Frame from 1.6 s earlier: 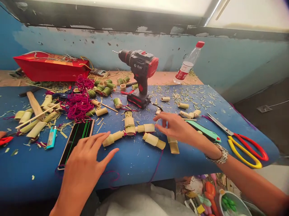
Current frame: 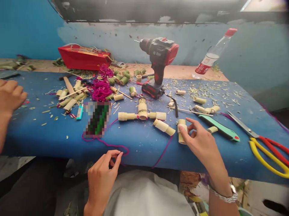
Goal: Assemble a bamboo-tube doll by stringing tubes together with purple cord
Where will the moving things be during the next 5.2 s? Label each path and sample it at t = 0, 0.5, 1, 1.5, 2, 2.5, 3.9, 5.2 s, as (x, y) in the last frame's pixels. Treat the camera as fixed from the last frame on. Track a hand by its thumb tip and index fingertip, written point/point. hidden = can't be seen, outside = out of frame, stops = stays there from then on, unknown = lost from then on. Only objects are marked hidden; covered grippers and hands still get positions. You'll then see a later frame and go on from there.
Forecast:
loose bamboo tube with sleeve: (182, 131) (172, 155) (146, 141) (138, 128) (139, 131) stops
purple cord strand: (111, 146) (115, 147) (118, 147) (119, 123) (119, 123) (119, 123) hidden (114, 148)
left hand: (121, 153)/(119, 154) (128, 162)/(128, 167) (135, 181)/(135, 187) (138, 136)/(134, 128) (138, 140)/(136, 130) (137, 140)/(136, 134) (138, 115)/(139, 115) (117, 145)/(106, 146)
right hand: (181, 126)/(186, 120) (175, 153)/(169, 144) (144, 137)/(145, 127) (136, 124)/(143, 127) (140, 128)/(143, 136) (141, 129)/(139, 130) (150, 122)/(144, 114) (152, 164)/(142, 164)

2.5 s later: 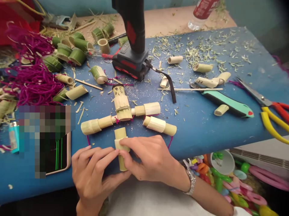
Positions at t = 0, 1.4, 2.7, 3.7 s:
purple cord strand: (89, 141) hidden (96, 173) (85, 195)
left hand: (124, 156)/(119, 154) (112, 123)/(116, 122) (95, 173)/(79, 181) outside
right hand: (122, 150)/(122, 148) (135, 132)/(121, 124) (150, 191)/(136, 198) (141, 211)/(149, 215)

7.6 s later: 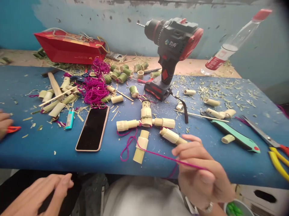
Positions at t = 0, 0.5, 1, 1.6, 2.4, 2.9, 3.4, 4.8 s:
purple cord strand: (154, 154) (151, 188) (112, 185) (136, 156) (135, 149) (131, 151) (137, 152) (139, 145)
right hand: (205, 172)/(184, 171) (174, 197)/(171, 207) (149, 178)/(146, 180) (154, 159)/(148, 163) (140, 145)/(144, 160) (144, 155)/(131, 155) (142, 149)/(139, 156) (141, 139)/(146, 158)

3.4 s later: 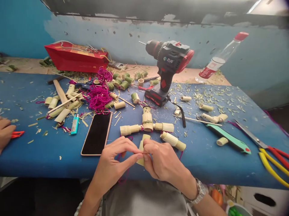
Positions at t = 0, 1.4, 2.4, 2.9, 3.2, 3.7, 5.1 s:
purple cord strand: (142, 154) (143, 147) (141, 149) (134, 145) (136, 149) (139, 148) (143, 126)
left hand: (142, 153)/(141, 158) (141, 149)/(146, 146) (138, 149)/(140, 152) (135, 143)/(136, 147) (137, 148)/(136, 156) (139, 148)/(139, 152) (141, 126)/(141, 127)
right hand: (146, 151)/(144, 157) (146, 142)/(150, 159) (143, 147)/(147, 163) (148, 144)/(144, 144) (142, 150)/(136, 149) (144, 149)/(142, 157) (154, 128)/(153, 131)

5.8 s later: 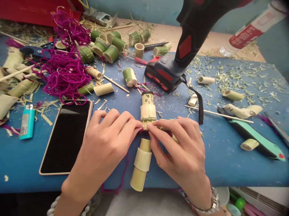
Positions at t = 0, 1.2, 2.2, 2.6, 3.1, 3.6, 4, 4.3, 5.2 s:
purple cord strand: (141, 130) (141, 131) (134, 180) (127, 176) (136, 197) (124, 188) (108, 182) (119, 187) (115, 192)
left hand: (138, 128)/(136, 130) (135, 135)/(138, 138) (140, 169)/(137, 181) (135, 162)/(134, 174) (140, 174)/(148, 189) (111, 187)/(119, 188) (114, 201)/(127, 172) (120, 195)/(128, 188) (118, 184)/(123, 200)
right hand: (154, 132)/(148, 127) (156, 138)/(152, 134) (156, 179)/(150, 200) (239, 181)/(220, 195) (156, 196)/(153, 195) (137, 191)/(149, 207) (118, 200)/(123, 201) (126, 192)/(133, 206) (144, 186)/outside

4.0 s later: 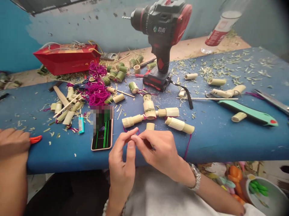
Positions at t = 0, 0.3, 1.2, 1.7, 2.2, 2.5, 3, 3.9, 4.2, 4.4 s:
purple cord strand: (129, 134) (134, 136) (133, 141) (104, 164) stops
left hand: (132, 141)/(137, 131) (135, 140)/(139, 138) (134, 140)/(137, 142) (76, 139)/(76, 140) (82, 130)/(84, 131) (83, 130)/(84, 132) (85, 130)/(86, 132) (84, 130)/(85, 133) stops
right hand: (134, 137)/(138, 145) (137, 134)/(142, 146) (144, 130)/(152, 150) (111, 146)/(105, 142) (116, 155)/(104, 153) (119, 142)/(108, 138) (121, 134)/(109, 133) (124, 128)/(108, 128) (134, 134)/(118, 134) (136, 135)/(120, 137)

